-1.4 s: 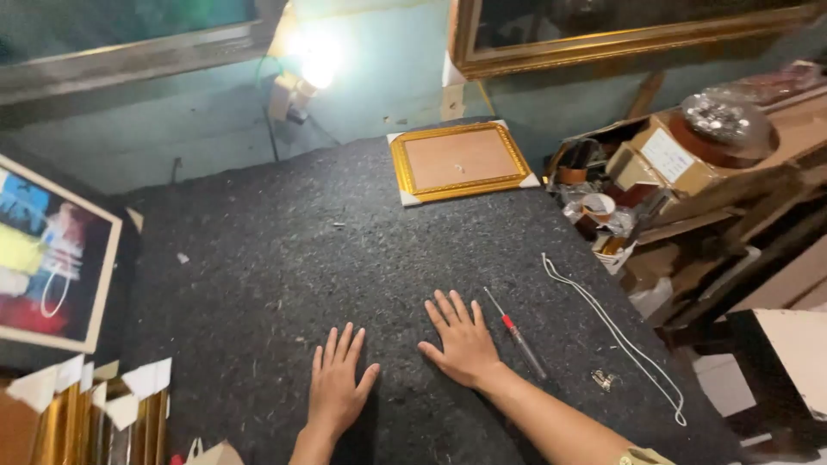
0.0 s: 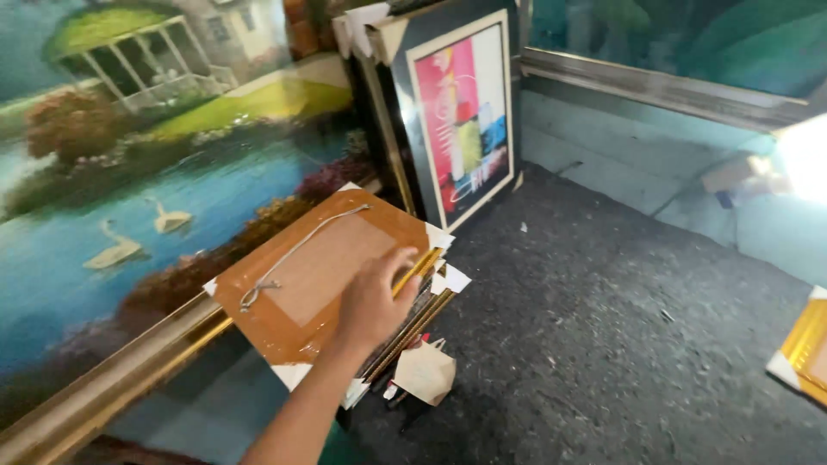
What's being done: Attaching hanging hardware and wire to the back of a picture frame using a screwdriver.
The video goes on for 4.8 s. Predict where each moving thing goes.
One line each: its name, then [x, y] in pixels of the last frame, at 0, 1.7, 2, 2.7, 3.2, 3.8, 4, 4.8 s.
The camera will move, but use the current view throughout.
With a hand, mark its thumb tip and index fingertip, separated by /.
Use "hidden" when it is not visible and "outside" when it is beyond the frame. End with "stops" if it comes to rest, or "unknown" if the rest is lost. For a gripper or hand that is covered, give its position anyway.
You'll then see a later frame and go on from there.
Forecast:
picture frame with brown taped back: [323, 274] [335, 273] [361, 248] [597, 310] [616, 365] [585, 414] [584, 422] [586, 428]
white hanging cord: [300, 245] [288, 251] [324, 217] [599, 301] [627, 371] [601, 445] [609, 432] [600, 426]
left hand: [418, 280]/[415, 253] [333, 203]/[334, 217] [355, 151]/[365, 177] [598, 219]/[599, 235] [611, 318]/[608, 332] [576, 427]/[588, 443] [570, 408]/[585, 424] outside

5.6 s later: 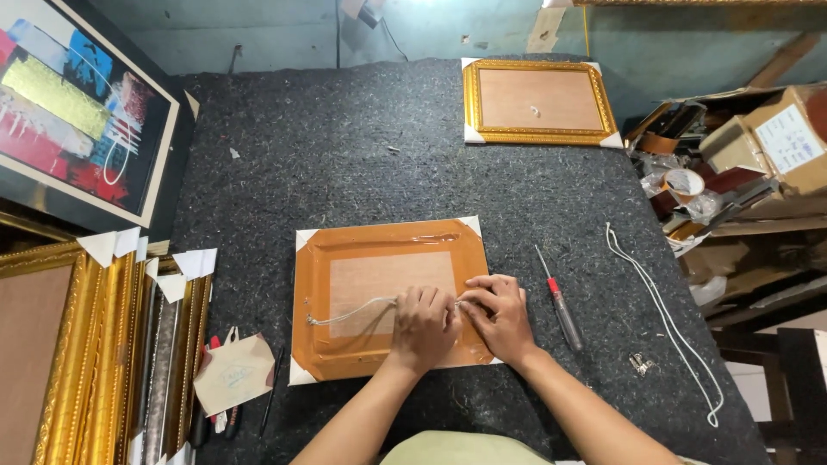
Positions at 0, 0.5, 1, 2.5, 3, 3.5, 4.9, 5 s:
white hanging cord: [390, 301] [389, 307] [391, 310] [402, 324] [370, 305] [401, 304] [389, 301] [389, 302]
left hand: [450, 314]/[448, 313] [456, 310]/[450, 310] [453, 319]/[451, 294] [472, 317]/[450, 325] [483, 273]/[464, 263] [312, 334]/[318, 323] [301, 331]/[292, 317] [301, 330]/[292, 318]
right hand: [462, 305]/[462, 304] [466, 302]/[463, 302] [471, 296]/[470, 297] [471, 307]/[481, 267] [471, 307]/[467, 296] [464, 302]/[479, 320] [472, 299]/[465, 303] [473, 299]/[465, 305]

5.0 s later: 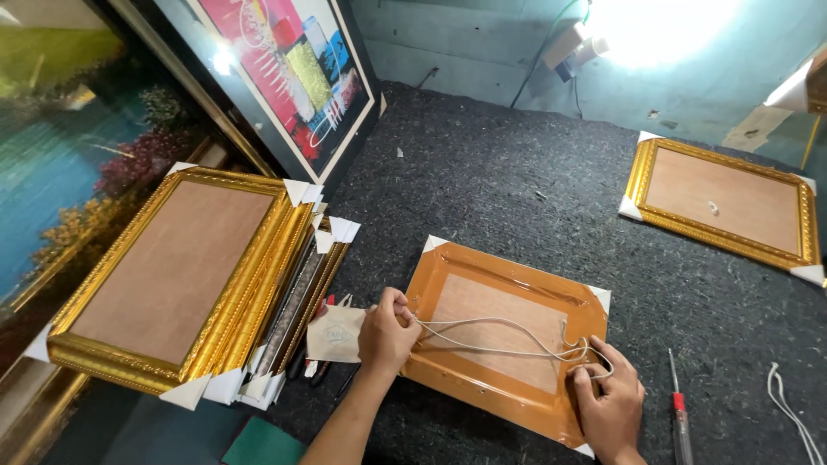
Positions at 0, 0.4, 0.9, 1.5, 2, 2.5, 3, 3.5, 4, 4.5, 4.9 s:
white hanging cord: [495, 335] [475, 330] [460, 341] [469, 272] [527, 237] [491, 288] [490, 355] [644, 426] outside outside outside
left hand: [406, 323]/[404, 309] [398, 297]/[391, 295] [429, 305]/[429, 286] [380, 334]/[393, 291] [440, 342]/[447, 269] [382, 292]/[393, 317] [524, 391]/[533, 404] [726, 458]/[698, 452] outside outside [772, 420]/[788, 390]
right hand: [582, 370]/[569, 372] [570, 369]/[567, 370] [502, 344]/[500, 318] [502, 246]/[479, 262] [611, 264]/[598, 301] [588, 312]/[572, 294] [554, 400]/[563, 329] outside outside outside outside

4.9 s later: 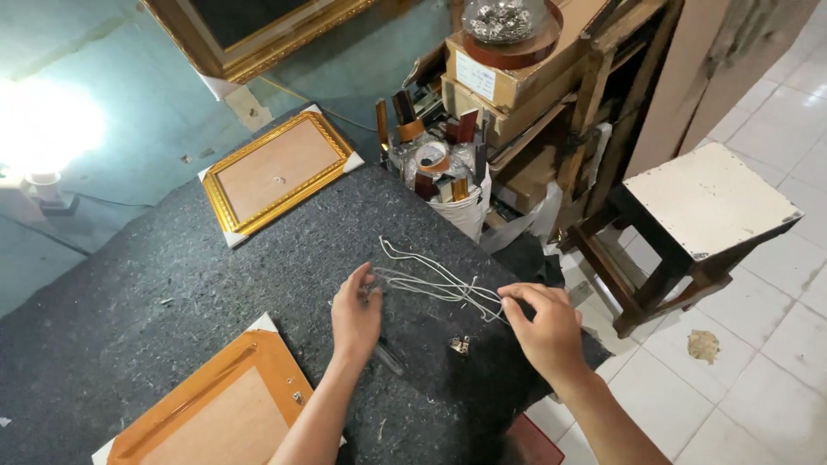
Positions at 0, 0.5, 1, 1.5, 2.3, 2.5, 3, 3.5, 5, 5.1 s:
screwdriver with red collar: [384, 354] [384, 354] [384, 354] [334, 337] [357, 329] [367, 331] [347, 394] [331, 389] [262, 378] [270, 372]
left hand: [377, 293]/[368, 266] [395, 318]/[365, 262] [186, 464]/[158, 440] outside outside outside [285, 437]/[268, 401] [280, 443]/[265, 410] stops
right hand: [506, 298]/[502, 295] [387, 327]/[378, 312] [342, 380]/[324, 358] [326, 375]/[306, 363] [340, 358]/[334, 330] [341, 341]/[343, 323] [310, 413]/[314, 403] [308, 422]/[302, 405] [205, 394]/[222, 367] [199, 375]/[250, 343]

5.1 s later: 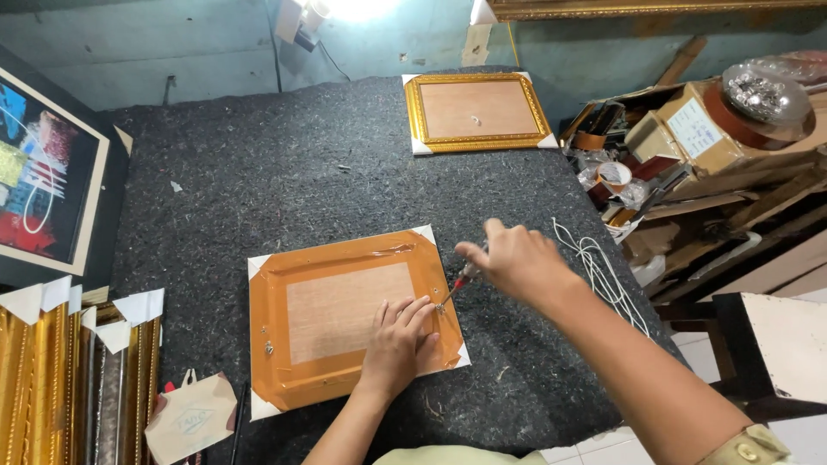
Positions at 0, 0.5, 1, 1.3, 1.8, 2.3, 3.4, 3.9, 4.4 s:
right hand: [456, 247]/[487, 245] [466, 268]/[467, 264] [496, 276]/[489, 281] [503, 272]/[448, 249] [482, 250]/[481, 237] [488, 280]/[491, 279] [495, 282]/[487, 269] [464, 291]/[469, 196] [487, 274]/[487, 248]

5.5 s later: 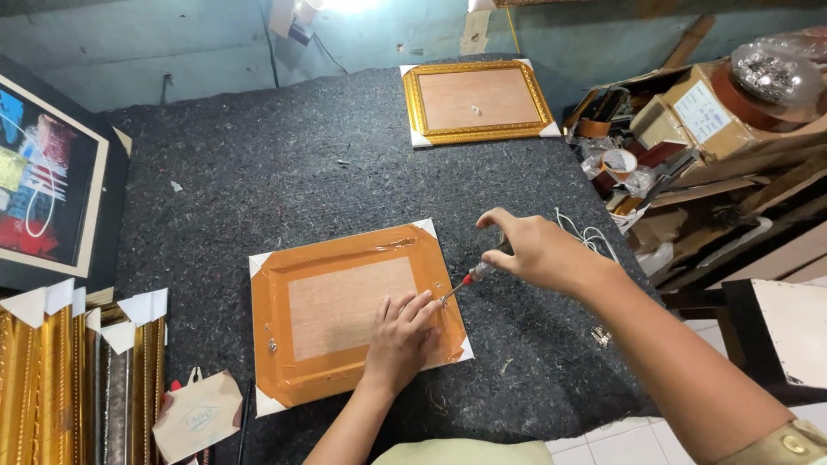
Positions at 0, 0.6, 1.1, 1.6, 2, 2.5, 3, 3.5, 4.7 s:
screwdriver with red collar: [473, 274] [470, 273] [472, 273] [469, 275] [473, 273] [474, 275] [471, 274] [472, 275] [508, 285]
right hand: [485, 259]/[484, 232] [509, 267]/[454, 250] [484, 251]/[484, 235] [524, 260]/[488, 271] [472, 229]/[498, 224] [505, 268]/[497, 255] [478, 302]/[461, 209] [487, 266]/[491, 239] [506, 303]/[523, 305]

